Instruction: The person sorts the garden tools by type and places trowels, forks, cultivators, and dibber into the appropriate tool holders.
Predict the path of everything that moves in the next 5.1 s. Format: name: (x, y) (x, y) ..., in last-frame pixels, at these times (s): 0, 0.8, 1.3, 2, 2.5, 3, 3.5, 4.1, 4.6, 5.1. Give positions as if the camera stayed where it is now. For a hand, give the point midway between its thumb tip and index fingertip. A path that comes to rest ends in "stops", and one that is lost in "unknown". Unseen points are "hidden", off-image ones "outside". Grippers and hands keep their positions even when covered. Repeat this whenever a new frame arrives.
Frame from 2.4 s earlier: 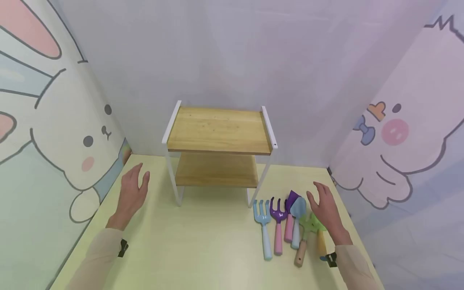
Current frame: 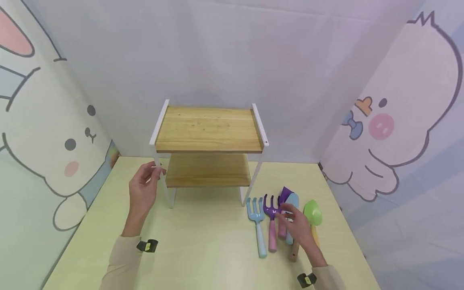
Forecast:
light blue garden fork: (258, 226) (258, 226) (258, 226) (262, 226) (266, 222) (268, 219) (262, 216) (250, 208) (238, 199) (230, 185)
right hand: (279, 213) (262, 230) (259, 237) (263, 236) (267, 233) (268, 233) (262, 230) (251, 222) (240, 213) (231, 200)

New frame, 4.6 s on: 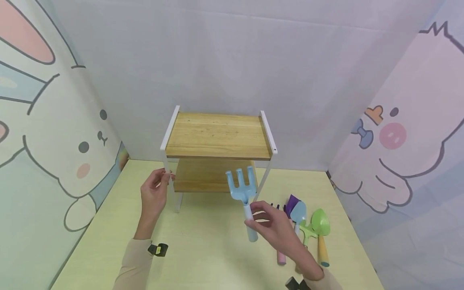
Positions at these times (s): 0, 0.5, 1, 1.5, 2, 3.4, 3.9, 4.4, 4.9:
light blue garden fork: (246, 205) (238, 191) (230, 172) (223, 154) (215, 138) (194, 129) stops
right hand: (248, 219) (240, 206) (232, 187) (225, 164) (214, 145) (189, 133) (191, 130) (198, 133) (207, 141)

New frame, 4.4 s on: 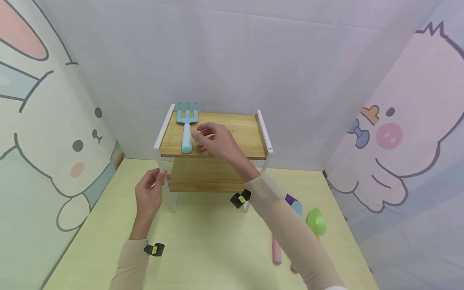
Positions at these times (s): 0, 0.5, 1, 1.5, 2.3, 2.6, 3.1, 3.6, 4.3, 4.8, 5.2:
right hand: (193, 132) (202, 141) (214, 159) (227, 178) (243, 201) (247, 207) (257, 217) (268, 224) (278, 236) (276, 242) (274, 247)

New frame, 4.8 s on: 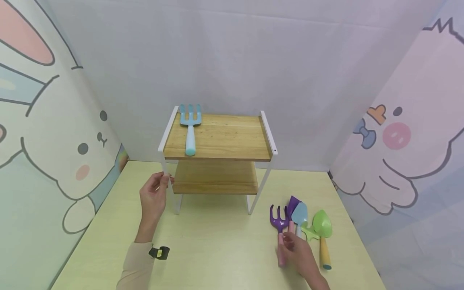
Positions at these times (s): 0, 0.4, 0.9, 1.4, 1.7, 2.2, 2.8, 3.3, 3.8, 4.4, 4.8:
purple cultivator with pink handle: (281, 235) (279, 234) (278, 234) (277, 231) (278, 227) (281, 221) (282, 216) (280, 211) (274, 205) (260, 193) (252, 183)
right hand: (282, 245) (279, 250) (279, 247) (278, 245) (278, 241) (280, 236) (281, 230) (280, 227) (275, 222) (264, 213) (257, 203)

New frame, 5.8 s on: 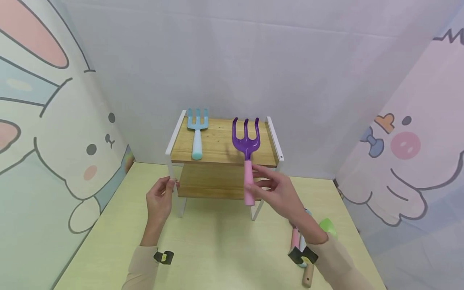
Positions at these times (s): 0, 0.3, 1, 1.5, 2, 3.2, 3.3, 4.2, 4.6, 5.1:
purple cultivator with pink handle: (248, 161) (245, 151) (234, 139) (227, 136) stops
right hand: (249, 179) (246, 169) (234, 151) (226, 144) (222, 142) (235, 149) (237, 151) (252, 182) (256, 195) (264, 207)

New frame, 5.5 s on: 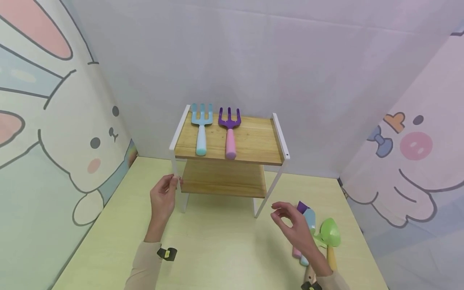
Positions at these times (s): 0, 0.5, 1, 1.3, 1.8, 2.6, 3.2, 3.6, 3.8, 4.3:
purple trowel with pink handle: (299, 229) (299, 229) (299, 229) (299, 229) (297, 229) (294, 227) (290, 228) (289, 229) (288, 231) (289, 233)
right hand: (275, 215) (283, 224) (291, 231) (296, 236) (300, 239) (295, 242) (292, 240) (293, 242) (293, 245) (293, 249)

